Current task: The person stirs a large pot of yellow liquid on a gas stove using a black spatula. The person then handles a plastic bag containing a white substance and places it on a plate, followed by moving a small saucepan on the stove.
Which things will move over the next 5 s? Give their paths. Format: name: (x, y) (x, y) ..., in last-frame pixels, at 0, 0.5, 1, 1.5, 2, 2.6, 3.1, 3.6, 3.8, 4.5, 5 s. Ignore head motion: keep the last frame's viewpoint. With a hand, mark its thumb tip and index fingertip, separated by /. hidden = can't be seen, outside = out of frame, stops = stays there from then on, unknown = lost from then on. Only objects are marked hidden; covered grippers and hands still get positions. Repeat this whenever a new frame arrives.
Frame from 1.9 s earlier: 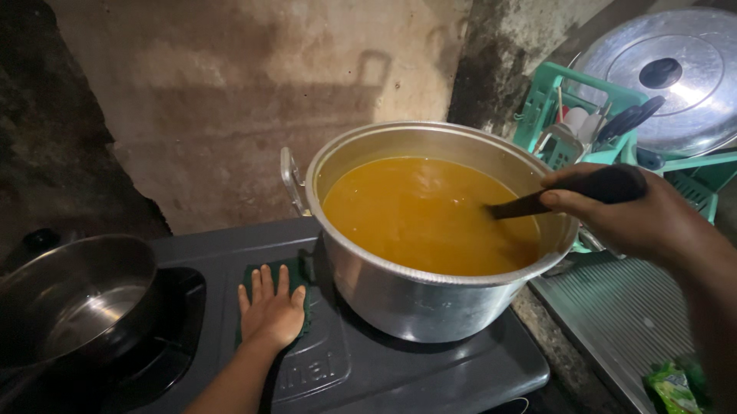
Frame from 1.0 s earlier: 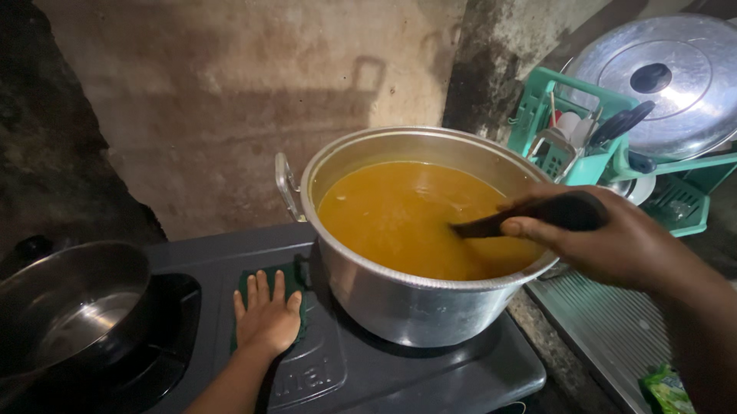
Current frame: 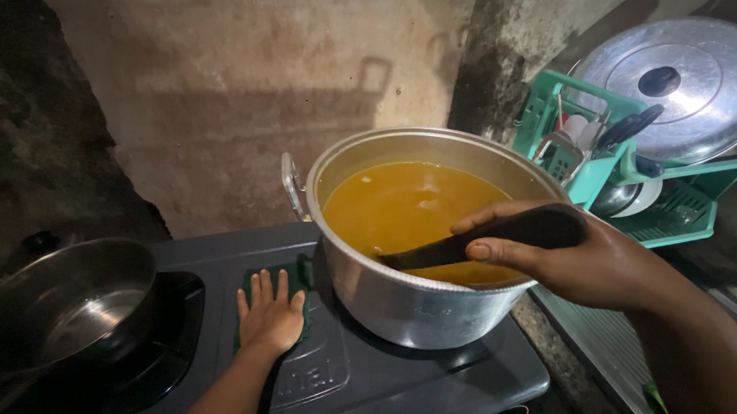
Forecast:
black spatula: (458, 247) (459, 240) (472, 217) (519, 205) (527, 209) (503, 232) (465, 249) (471, 250) (486, 247) (542, 220) (541, 216)
right hand: (473, 250)/(468, 236) (475, 239)/(471, 225) (483, 215)/(482, 205) (536, 206)/(531, 195) (534, 215)/(524, 203) (517, 237)/(512, 228) (482, 250)/(472, 239) (486, 244)/(486, 235) (506, 239)/(505, 238) (559, 220)/(551, 211) (549, 216)/(549, 211)

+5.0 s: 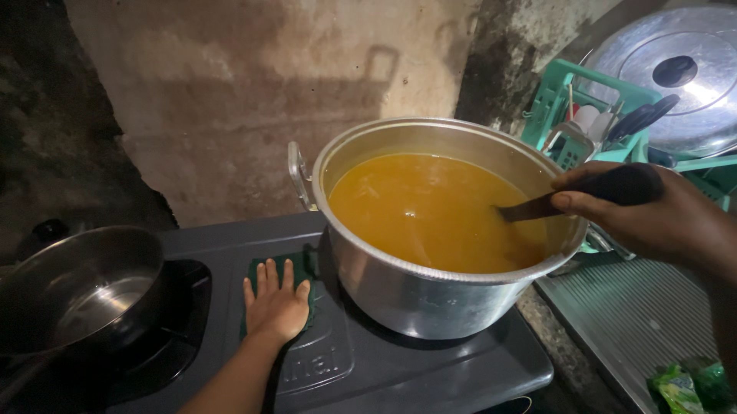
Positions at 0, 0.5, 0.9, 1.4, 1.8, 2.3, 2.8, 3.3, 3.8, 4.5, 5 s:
black spatula: (550, 204) (531, 214) (495, 225) (471, 229) (468, 230) (472, 213) (505, 196) (542, 197) (511, 200) (464, 226) (461, 236)
right hand: (559, 203)/(558, 198) (542, 211)/(542, 203) (503, 228)/(503, 218) (476, 228)/(480, 216) (482, 226)/(483, 217) (484, 208)/(485, 201) (513, 190)/(512, 180) (550, 192)/(549, 182) (517, 196)/(516, 188) (477, 228)/(469, 215) (474, 231)/(471, 224)

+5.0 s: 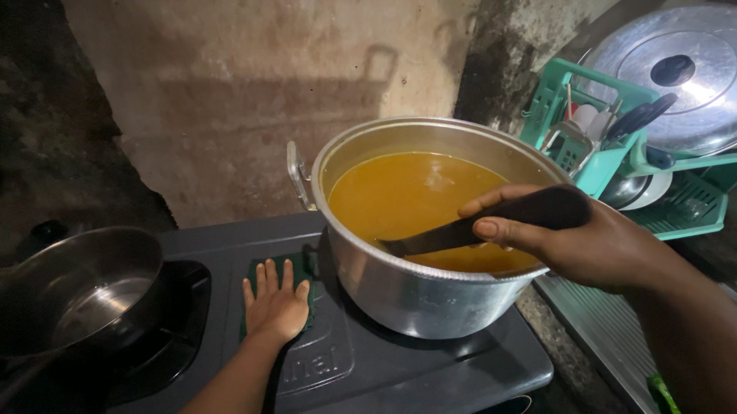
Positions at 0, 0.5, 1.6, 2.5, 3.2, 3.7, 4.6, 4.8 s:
black spatula: (463, 232) (471, 223) (549, 203) (521, 219) (467, 240) (467, 235) (499, 188) (527, 189)
right hand: (476, 227)/(472, 221) (483, 223)/(480, 215) (557, 203)/(556, 197) (529, 219)/(529, 213) (483, 239)/(477, 227) (479, 232)/(479, 224) (510, 185)/(507, 175) (534, 185)/(534, 176)

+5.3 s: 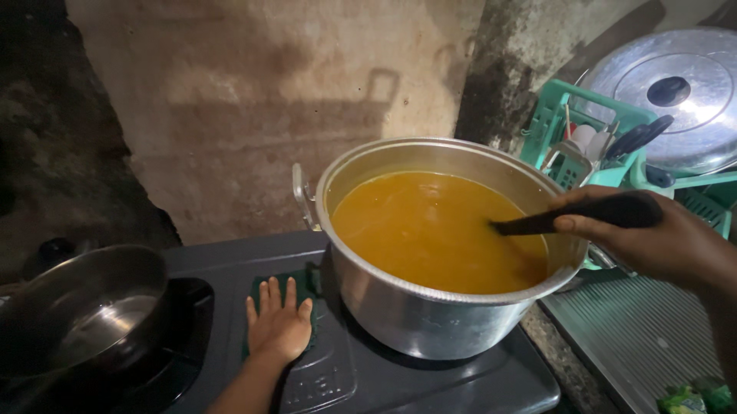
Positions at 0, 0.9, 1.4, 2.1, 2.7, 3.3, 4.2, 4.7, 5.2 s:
black spatula: (548, 222) (488, 256) (483, 262) (541, 250) (566, 223) (530, 216) (446, 244) (441, 244) (445, 222)
right hand: (559, 223)/(557, 217) (508, 256)/(510, 249) (504, 252)/(495, 246) (563, 236)/(567, 235) (580, 218)/(572, 212) (538, 212)/(539, 211) (447, 240)/(449, 232) (459, 236)/(454, 225) (458, 213)/(459, 205)

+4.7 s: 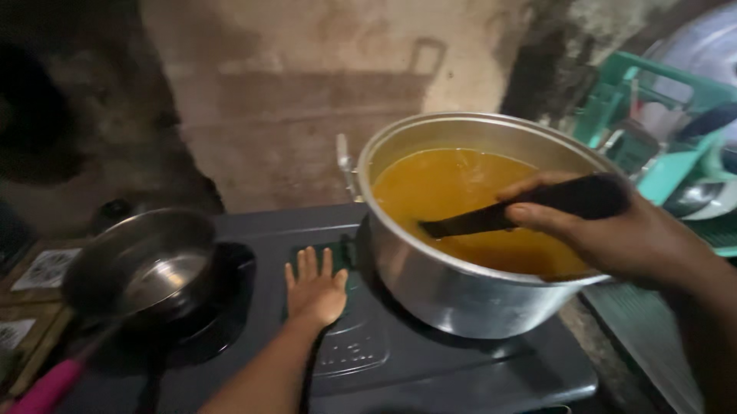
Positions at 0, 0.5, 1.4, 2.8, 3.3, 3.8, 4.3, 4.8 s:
black spatula: (497, 216) (499, 199) (595, 190) (513, 226) (527, 242) (565, 259) stops
left hand: (343, 270)/(325, 248) (339, 276)/(322, 253) (345, 272)/(329, 252) (348, 266)/(331, 249) (333, 240)/(312, 225) (322, 163)/(275, 125) (416, 198)/(356, 107) (356, 275)/(276, 155)
right hand: (509, 216)/(504, 206) (508, 195)/(509, 188) (615, 186)/(611, 182) (520, 242)/(511, 232) (525, 275)/(513, 253) (610, 309)/(571, 221) (585, 244)/(641, 136) (436, 292)/(499, 168)

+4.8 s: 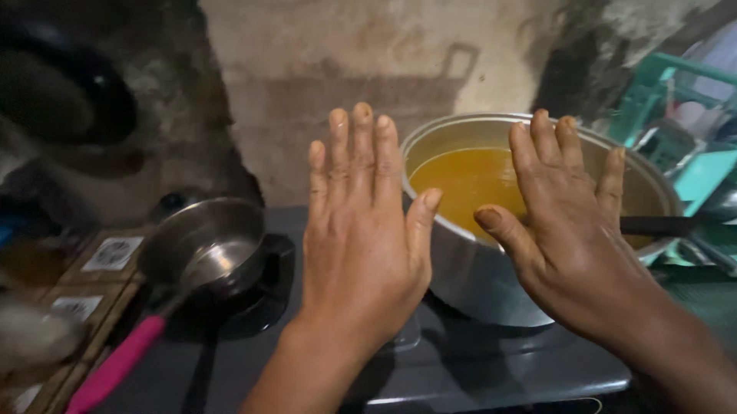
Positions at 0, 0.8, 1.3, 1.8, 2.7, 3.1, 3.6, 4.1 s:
clear plastic bag of white substance: (29, 334) (29, 334) (29, 334) (29, 334) (29, 334) (29, 334) (29, 334) outside
left hand: (431, 194)/(378, 121) (243, 282)/(150, 222) (68, 344)/outside outside outside outside outside outside
right hand: (485, 214)/(525, 124) (274, 293)/(279, 185) (122, 342)/(115, 225) (9, 392)/outside outside outside outside outside

